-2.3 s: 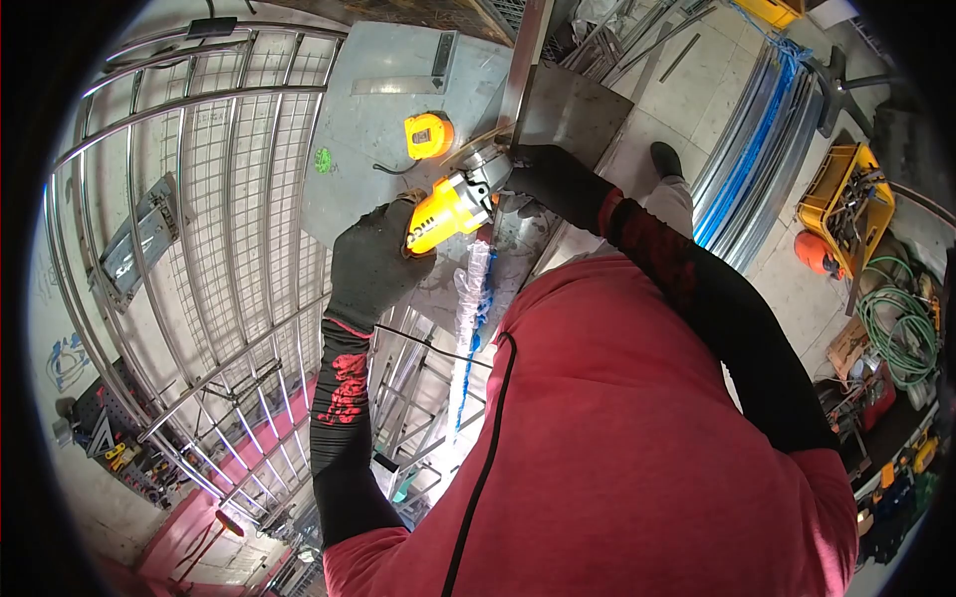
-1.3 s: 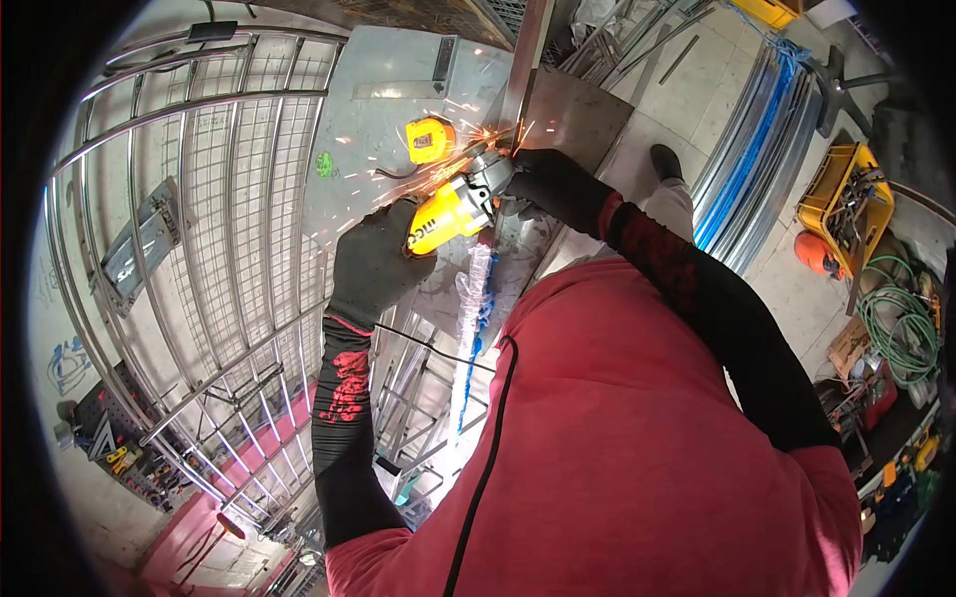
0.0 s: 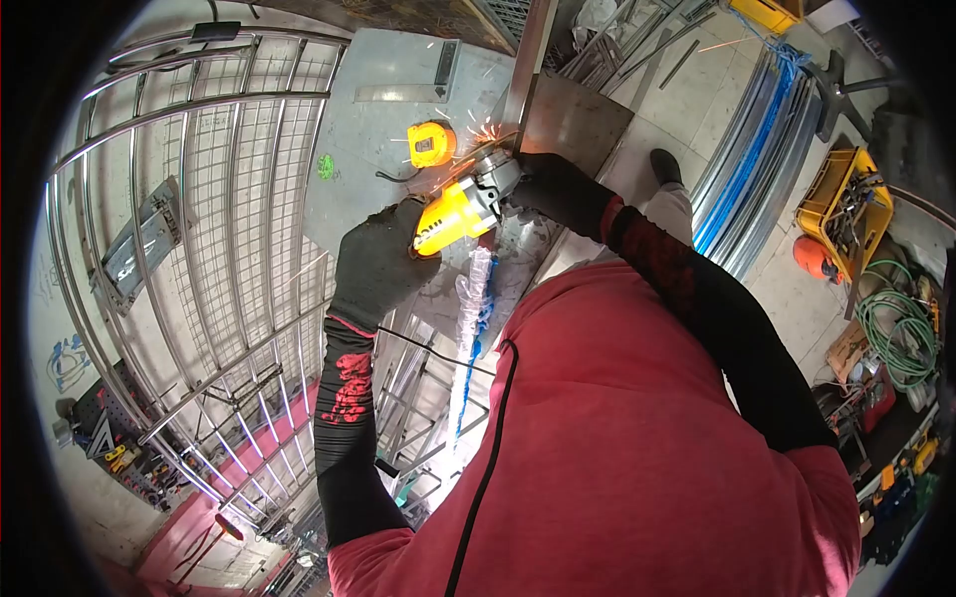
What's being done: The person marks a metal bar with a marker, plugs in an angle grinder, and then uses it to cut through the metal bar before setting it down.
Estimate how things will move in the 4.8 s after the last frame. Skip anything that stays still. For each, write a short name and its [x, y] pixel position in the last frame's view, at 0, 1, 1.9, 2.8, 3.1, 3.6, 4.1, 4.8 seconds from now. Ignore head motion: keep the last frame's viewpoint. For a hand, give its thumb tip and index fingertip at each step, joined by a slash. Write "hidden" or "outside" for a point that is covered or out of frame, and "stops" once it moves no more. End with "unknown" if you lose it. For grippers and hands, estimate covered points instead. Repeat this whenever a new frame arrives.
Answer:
yellow angle grinder: [459, 210] [465, 207] [469, 202] [406, 330] [485, 345] [616, 299] [638, 135] [624, 121]
long shiny metal bar: [515, 107] [514, 106] [514, 101] [498, 111] [512, 108] [521, 118] [529, 91] [526, 90]
left hand: [427, 249]/[426, 200] [432, 246]/[430, 199] [435, 243]/[433, 193] [453, 352]/[434, 331] [543, 338]/[519, 332] [671, 274]/[644, 294] [685, 125]/[653, 169] [665, 111]/[639, 151]
right hand: [509, 195]/[496, 186] [563, 78]/[538, 67] outside outside outside outside outside outside

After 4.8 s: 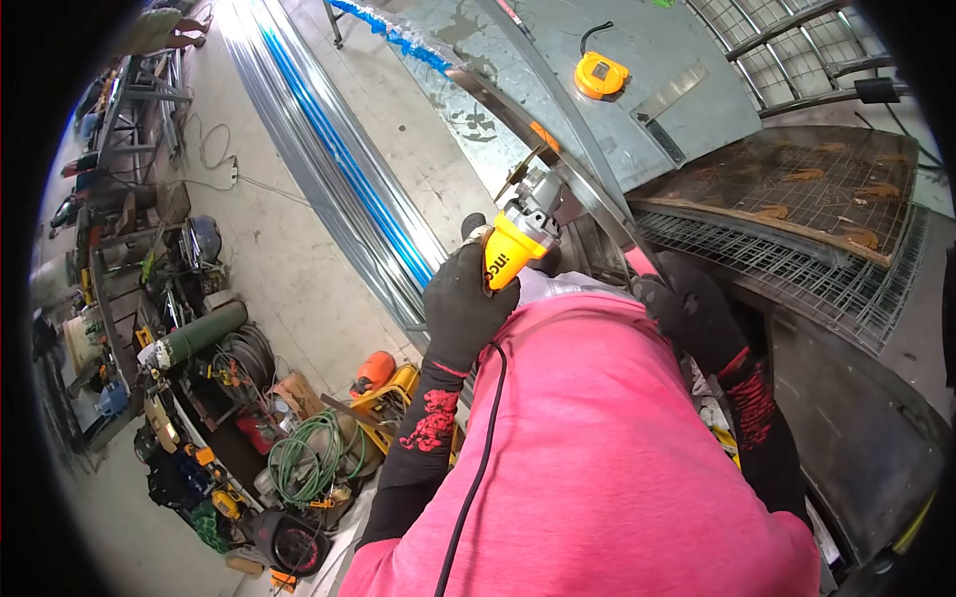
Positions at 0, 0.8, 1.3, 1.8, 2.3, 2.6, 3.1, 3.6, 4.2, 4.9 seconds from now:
right hand: [649, 285]/[655, 283] [648, 289]/[648, 256] [649, 286]/[652, 266] [649, 289]/[648, 257] [648, 289]/[648, 260] [648, 287]/[650, 260] [651, 285]/[653, 258] [651, 285]/[653, 257] [650, 285]/[652, 266] [651, 285]/[657, 272]

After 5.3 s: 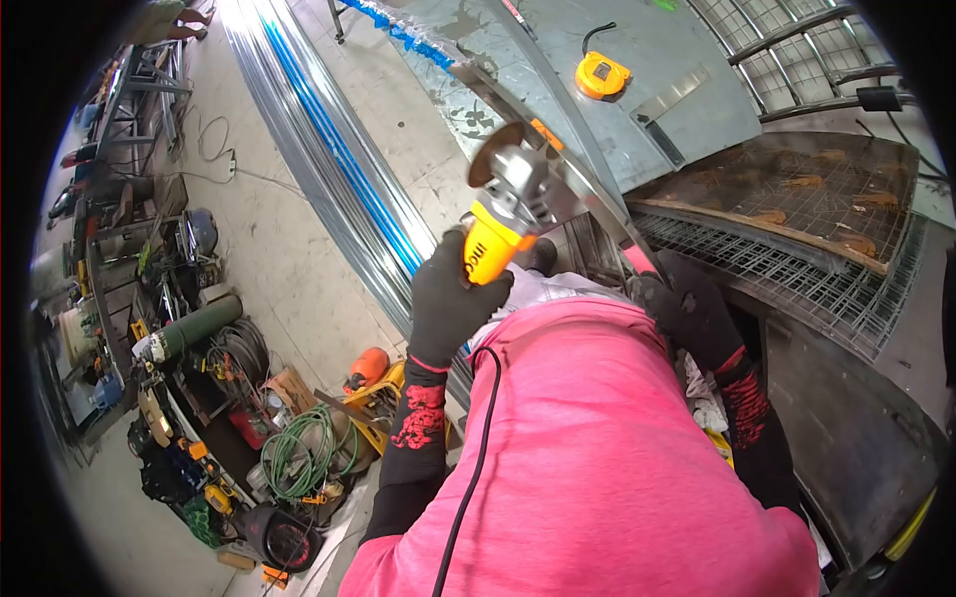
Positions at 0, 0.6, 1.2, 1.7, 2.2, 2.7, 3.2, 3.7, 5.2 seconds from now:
yellow angle grinder: [499, 227] [434, 48] [493, 37] [508, 32] [499, 30] [506, 31] [505, 30] [462, 82] [485, 0]
long shiny metal bar: [589, 185] [581, 182] [586, 205] [560, 239] [544, 220] [570, 235] [627, 228] [623, 230] [626, 243]
left hand: [501, 272]/[475, 234] [447, 89]/[448, 70] [484, 79]/[496, 62] [492, 72]/[501, 60] [485, 65]/[501, 57] [492, 66]/[506, 57] [495, 65]/[505, 56] [471, 131]/[452, 107] [495, 37]/[492, 19]
right hand: [649, 285]/[653, 275] [641, 292]/[646, 277] [582, 305]/[609, 311] [541, 295]/[565, 294] [525, 271]/[549, 259] [556, 310]/[575, 297] [644, 310]/[643, 307] [634, 292]/[640, 301] [646, 293]/[625, 293]

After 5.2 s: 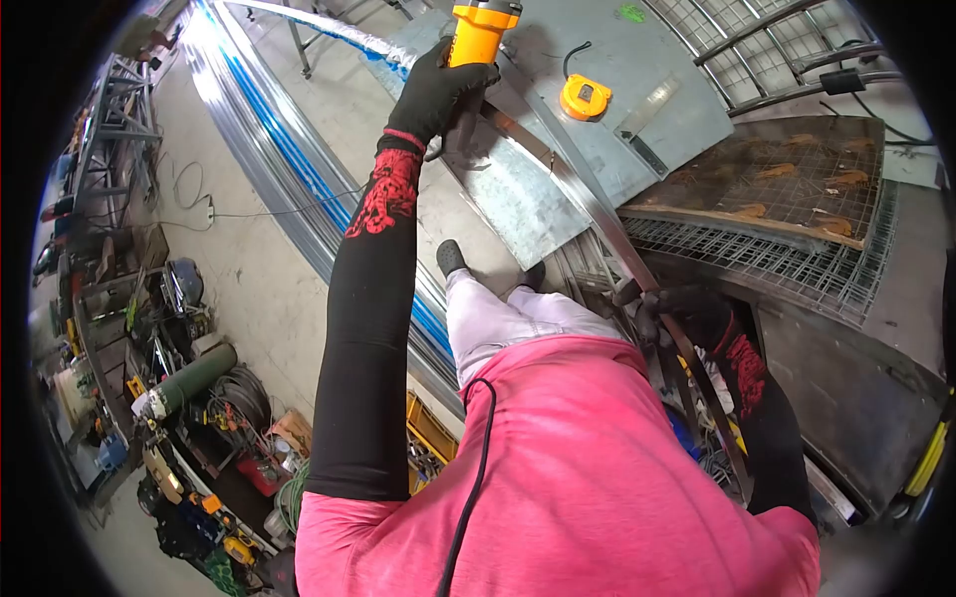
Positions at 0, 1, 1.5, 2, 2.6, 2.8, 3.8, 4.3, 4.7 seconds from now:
yellow angle grinder: [478, 33] [492, 31] [383, 50] [282, 157] [274, 167] [269, 170] [234, 195] [233, 183] [248, 182]
long shiny metal bar: [627, 257] [782, 289] [818, 425] [810, 423] [766, 429] [765, 448] [841, 332] [797, 243] [628, 223]
left hand: [492, 71]/[484, 52] [499, 65]/[495, 50] [393, 83]/[400, 59] [298, 182]/[302, 158] [292, 196]/[297, 167] [289, 197]/[294, 173] [253, 217]/[258, 188] [252, 215]/[256, 178] [264, 216]/[272, 179]
right hand: [652, 300]/[632, 303] [747, 301]/[729, 283] [895, 429]/[898, 390] unknown

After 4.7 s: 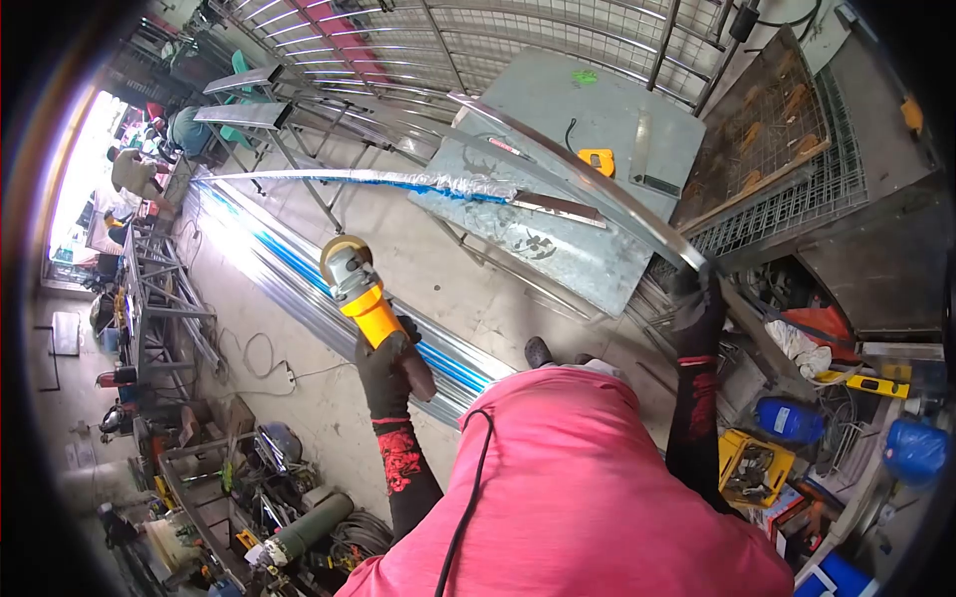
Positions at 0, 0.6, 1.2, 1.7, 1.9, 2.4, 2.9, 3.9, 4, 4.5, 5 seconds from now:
yellow angle grinder: [370, 312] [479, 271] [667, 295] [711, 345] [710, 384] [690, 428] [672, 425] [667, 392] [669, 391] stops
long shiny metal bar: [672, 243] [631, 264] [591, 210] [654, 260] [654, 260] [654, 260] [657, 273] [644, 260] stops
left hand: [397, 335]/[388, 307] [503, 312]/[495, 277] [661, 345]/[663, 304] [677, 360]/[694, 329] [665, 388]/[697, 361] [669, 413]/[685, 399] [665, 330]/[678, 319] [660, 321]/[670, 307] stops
right hand: [708, 273]/[707, 254] [665, 289]/[654, 281] [650, 305]/[641, 298] [677, 370]/[672, 340] [651, 381]/[672, 371] [658, 413]/[682, 410] [664, 424]/[663, 417] [654, 393]/[655, 387] [655, 392]/[657, 385] [658, 393]/[660, 390] [665, 393]/[663, 389]

